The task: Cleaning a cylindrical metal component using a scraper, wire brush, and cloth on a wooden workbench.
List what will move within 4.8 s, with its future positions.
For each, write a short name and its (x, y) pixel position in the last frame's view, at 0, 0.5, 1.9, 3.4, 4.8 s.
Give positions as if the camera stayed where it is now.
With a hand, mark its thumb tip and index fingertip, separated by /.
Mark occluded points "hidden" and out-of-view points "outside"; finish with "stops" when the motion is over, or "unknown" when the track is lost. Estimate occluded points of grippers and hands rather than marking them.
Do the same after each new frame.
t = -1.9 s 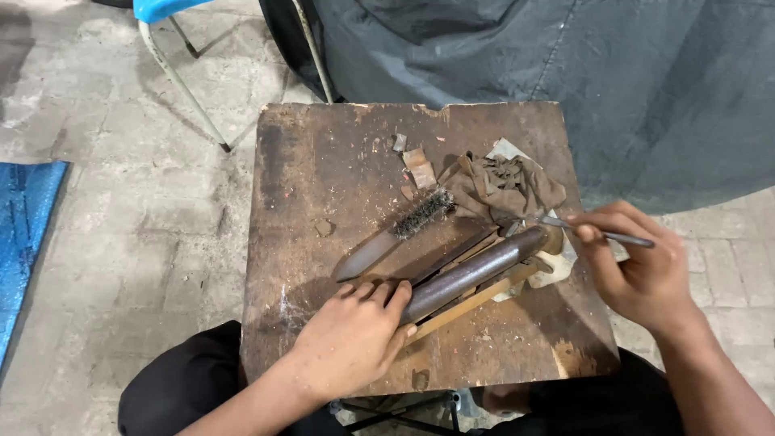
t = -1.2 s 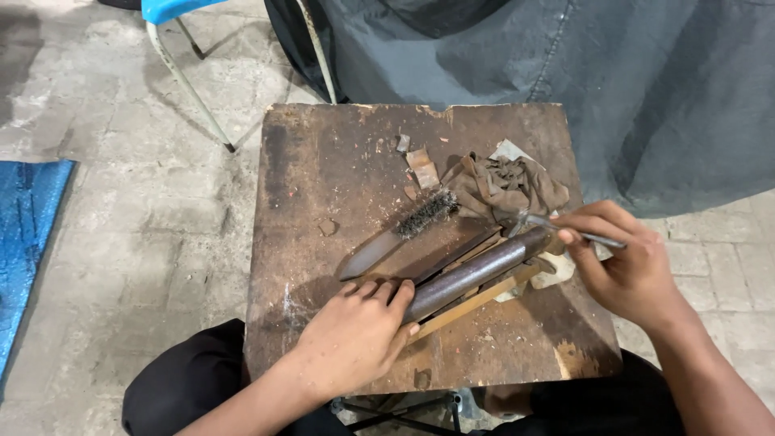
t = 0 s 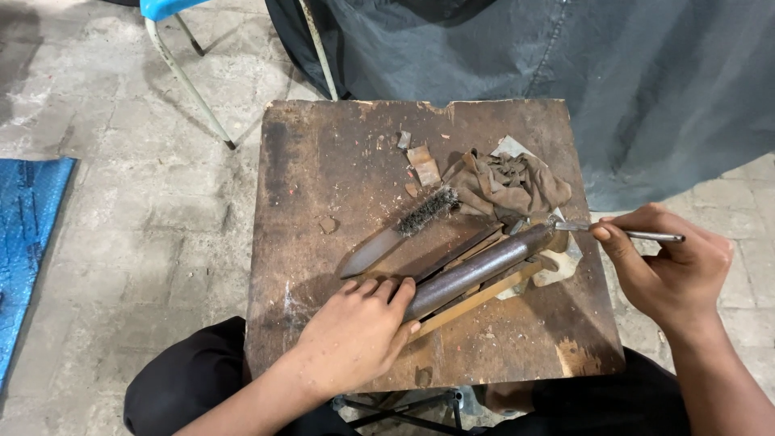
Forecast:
small metal-handled wire brush: (615, 231) (612, 229) (585, 231) (586, 219) (580, 225)
right hand: (594, 222)/(608, 224) (593, 224)/(603, 217) (579, 240)/(577, 231) (588, 218)/(584, 216) (582, 225)/(583, 223)

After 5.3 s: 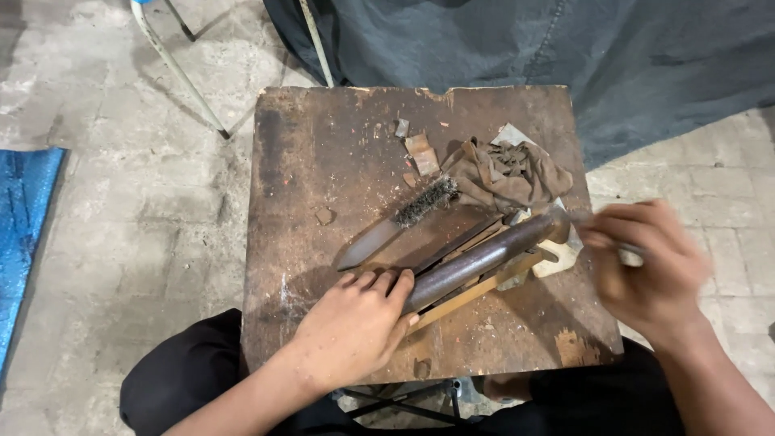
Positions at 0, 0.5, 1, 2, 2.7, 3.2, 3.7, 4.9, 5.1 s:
small metal-handled wire brush: (596, 233) (559, 226) (562, 231) (582, 241) (562, 219) (585, 230) (584, 227) (571, 224) (599, 226)
right hand: (593, 227)/(590, 231) (552, 230)/(554, 223) (552, 237)/(549, 226) (565, 250)/(564, 241) (543, 236)/(547, 222) (574, 230)/(577, 228) (574, 231)/(579, 225) (555, 235)/(557, 218) (589, 223)/(587, 217)

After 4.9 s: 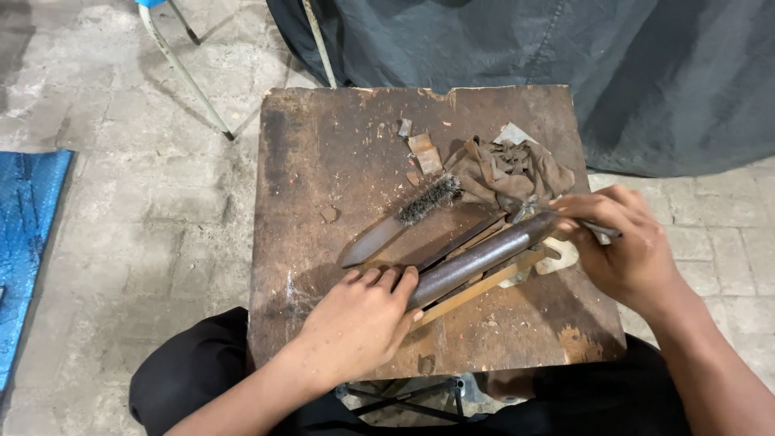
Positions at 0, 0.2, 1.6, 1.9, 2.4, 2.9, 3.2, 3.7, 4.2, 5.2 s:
small metal-handled wire brush: (573, 219) (601, 221) (581, 219) (604, 222) (573, 223) (572, 220) (573, 221) (568, 221) (577, 219) (568, 223)
right hand: (557, 230)/(560, 213) (591, 218)/(589, 212) (575, 219)/(569, 216) (593, 210)/(587, 215) (566, 224)/(557, 216) (565, 220)/(558, 216) (567, 223)/(556, 218) (551, 220)/(552, 217) (570, 216)/(560, 212) (551, 222)/(558, 221)

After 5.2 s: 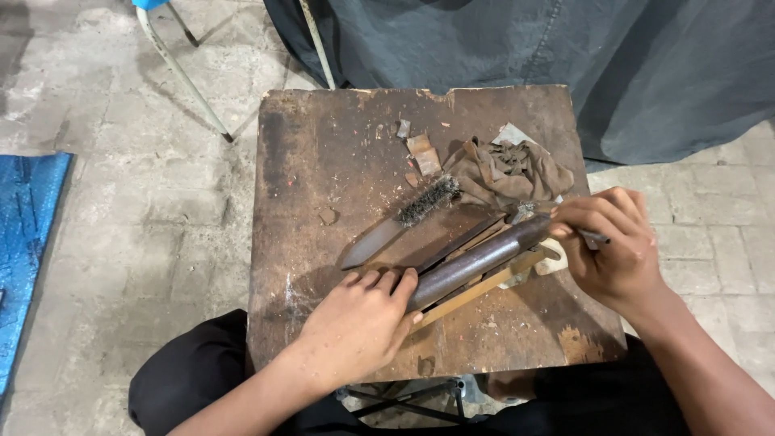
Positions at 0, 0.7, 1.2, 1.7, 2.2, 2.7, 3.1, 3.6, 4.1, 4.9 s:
small metal-handled wire brush: (567, 224) (589, 226) (572, 224) (606, 234) (581, 225) (568, 225) (574, 224) (608, 239) (596, 227) (599, 229)
right hand: (550, 223)/(556, 222) (578, 221)/(571, 221) (556, 226)/(558, 221) (592, 219)/(584, 222) (570, 219)/(566, 224) (550, 223)/(551, 219) (559, 221)/(554, 223) (597, 227)/(582, 228) (589, 215)/(578, 222) (589, 217)/(580, 222)

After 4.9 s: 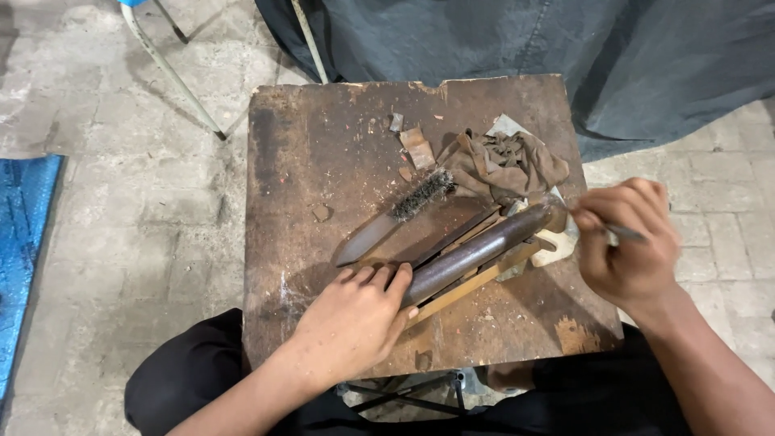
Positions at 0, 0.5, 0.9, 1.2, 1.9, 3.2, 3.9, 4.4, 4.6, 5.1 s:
small metal-handled wire brush: (593, 219) (561, 213) (568, 210) (604, 219) (581, 216) (615, 248) (563, 271) (595, 257) (605, 274) (584, 269)
right hand: (583, 207)/(574, 213) (550, 207)/(540, 213) (574, 201)/(552, 216) (594, 204)/(587, 217) (574, 208)/(557, 217) (614, 232)/(600, 260) (545, 275)/(559, 292) (591, 271)/(572, 268) (589, 268)/(582, 286) (570, 260)/(570, 274)

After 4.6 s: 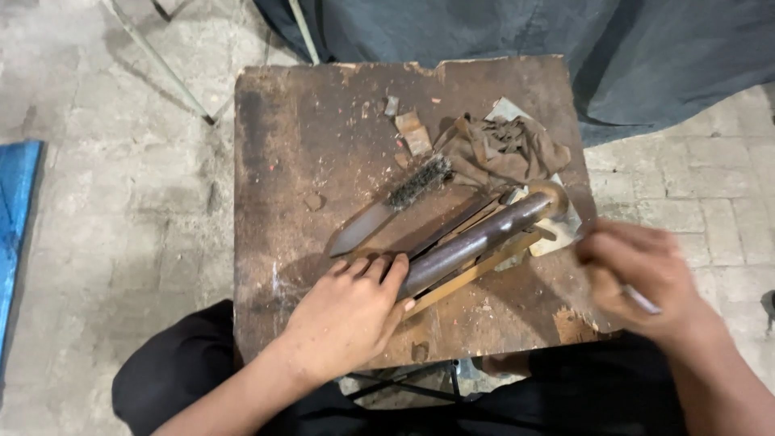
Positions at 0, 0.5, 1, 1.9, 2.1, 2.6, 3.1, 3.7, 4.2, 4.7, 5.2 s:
small metal-handled wire brush: (609, 265) (587, 260) (593, 250) (592, 271) (596, 254) (602, 238) (536, 287) (581, 257) (620, 222) (602, 225) (597, 228)
left hand: (413, 301)/(402, 261) (414, 304)/(403, 262) (412, 302)/(403, 262) (413, 301)/(404, 261) (412, 303)/(403, 261) (413, 303)/(403, 261) (413, 303)/(404, 261) (407, 301)/(401, 259) (396, 287)/(396, 255) (405, 302)/(402, 266) (408, 301)/(404, 257)
right hand: (593, 260)/(585, 278) (573, 251)/(573, 265) (585, 247)/(573, 260) (586, 256)/(575, 272) (584, 252)/(579, 278) (597, 236)/(587, 259) (530, 282)/(535, 308) (580, 248)/(553, 260) (602, 200)/(580, 211) (575, 205)/(581, 207) (574, 207)/(582, 220)

